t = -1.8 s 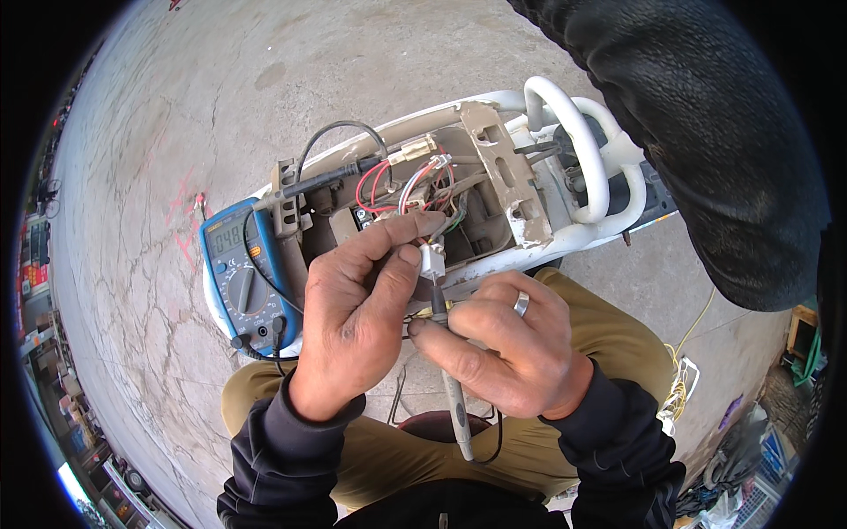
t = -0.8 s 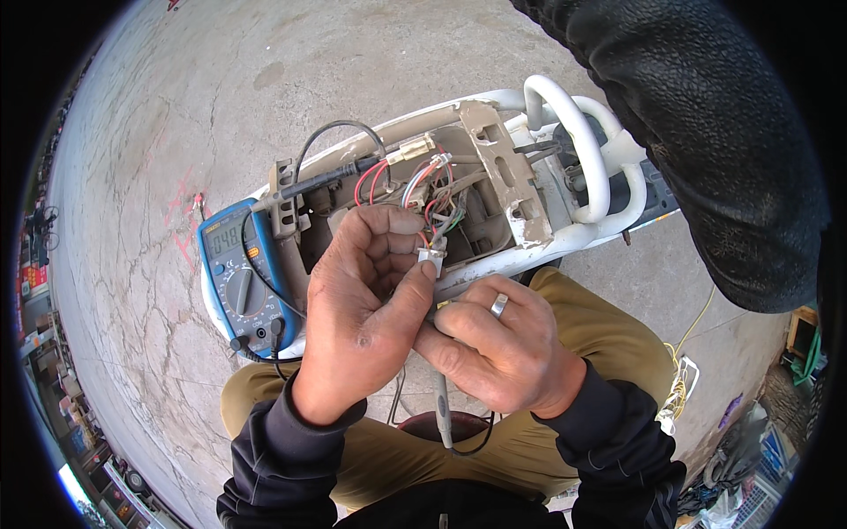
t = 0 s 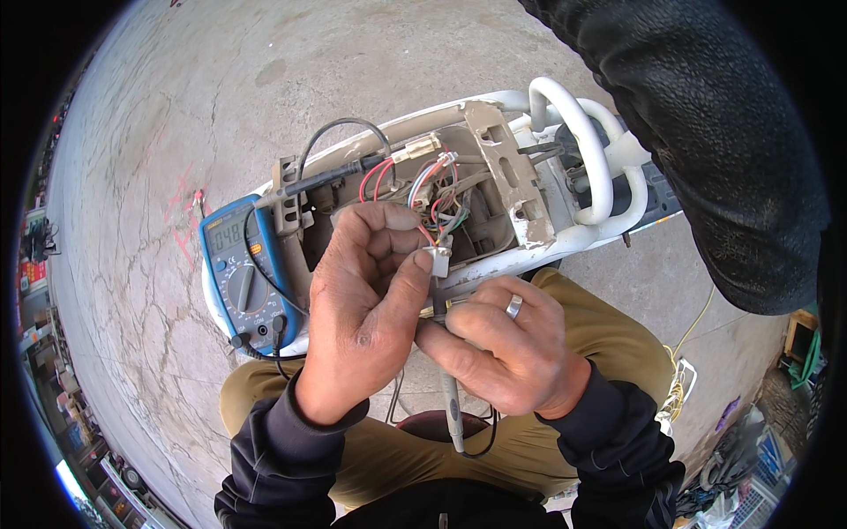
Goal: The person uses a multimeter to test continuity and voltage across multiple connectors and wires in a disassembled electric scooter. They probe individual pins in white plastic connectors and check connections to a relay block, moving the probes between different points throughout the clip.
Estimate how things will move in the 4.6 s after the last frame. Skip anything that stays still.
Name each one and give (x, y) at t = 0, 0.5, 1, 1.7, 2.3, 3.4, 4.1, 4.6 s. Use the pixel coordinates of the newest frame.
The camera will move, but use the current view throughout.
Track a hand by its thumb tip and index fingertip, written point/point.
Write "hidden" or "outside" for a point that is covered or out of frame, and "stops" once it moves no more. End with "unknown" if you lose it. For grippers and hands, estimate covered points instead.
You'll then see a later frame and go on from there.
grey multimeter test probe: (447, 376) (518, 366) (554, 346) (543, 348) (531, 339) (537, 353) (538, 327) (546, 321)
white plastic multi-pin wire connector: (438, 261) (453, 242) (472, 241) (455, 236) (471, 243) (436, 223) (452, 223) (457, 225)
left hand: (422, 257)/(410, 215) (418, 229)/(413, 206) (444, 251)/(448, 217) (428, 224)/(436, 212) (466, 259)/(448, 205) (403, 203)/(417, 205) (424, 206)/(430, 205) (439, 209)/(440, 206)
right hand: (443, 347)/(425, 328) (470, 323)/(460, 292) (497, 309)/(506, 279) (483, 306)/(489, 270) (497, 311)/(487, 286) (467, 299)/(471, 261) (477, 286)/(476, 247) (489, 287)/(489, 250)

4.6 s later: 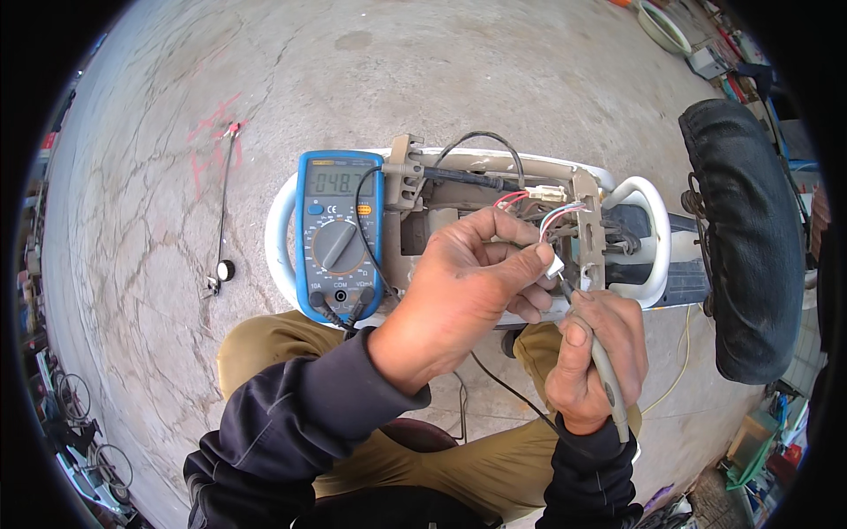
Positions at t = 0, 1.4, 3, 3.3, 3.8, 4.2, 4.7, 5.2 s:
grey multimeter test probe: (601, 358) (605, 367) (609, 363) (607, 365) (604, 373) (605, 372) (579, 381) (556, 377)
white plastic multi-pin wire connector: (553, 264) (551, 271) (563, 272) (561, 272) (550, 270) (552, 273) (554, 286) (548, 299)
left hand: (548, 247)/(541, 243) (539, 250)/(540, 251) (553, 261)/(553, 256) (549, 259)/(548, 254) (538, 249)/(540, 250) (541, 258)/(543, 249) (553, 305)/(550, 260) (540, 320)/(548, 261)
right hand: (563, 322)/(574, 293) (564, 335)/(575, 304) (579, 337)/(589, 309) (574, 335)/(585, 309) (564, 336)/(576, 306) (562, 334)/(576, 304) (547, 353)/(553, 330) (522, 361)/(525, 340)

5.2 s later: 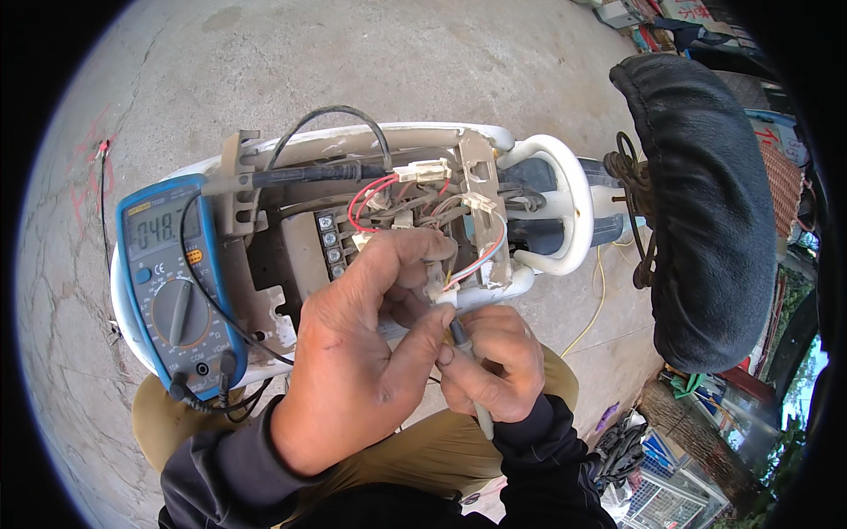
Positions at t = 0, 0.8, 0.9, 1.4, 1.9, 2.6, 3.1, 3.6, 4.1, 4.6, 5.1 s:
grey multimeter test probe: (472, 378) (475, 376) (494, 378) (520, 377) (515, 375) (529, 369) (538, 350) (531, 348) (527, 356) (528, 354) (514, 358)
left hand: (441, 324)/(439, 255) (439, 330)/(436, 271) (436, 327)/(434, 271) (431, 322)/(432, 290) (434, 320)/(434, 295) (427, 318)/(438, 300) (433, 320)/(419, 294) (434, 325)/(417, 300) (433, 317)/(424, 307) (437, 322)/(429, 281) (437, 323)/(423, 277)
right hand: (431, 360)/(428, 351) (439, 358)/(435, 352) (454, 360)/(455, 348) (474, 357)/(473, 337) (469, 356)/(465, 336) (484, 342)/(485, 313) (495, 338)/(481, 308) (492, 336)/(478, 308) (486, 342)/(475, 312) (486, 338)/(478, 308) (470, 334)/(471, 302)

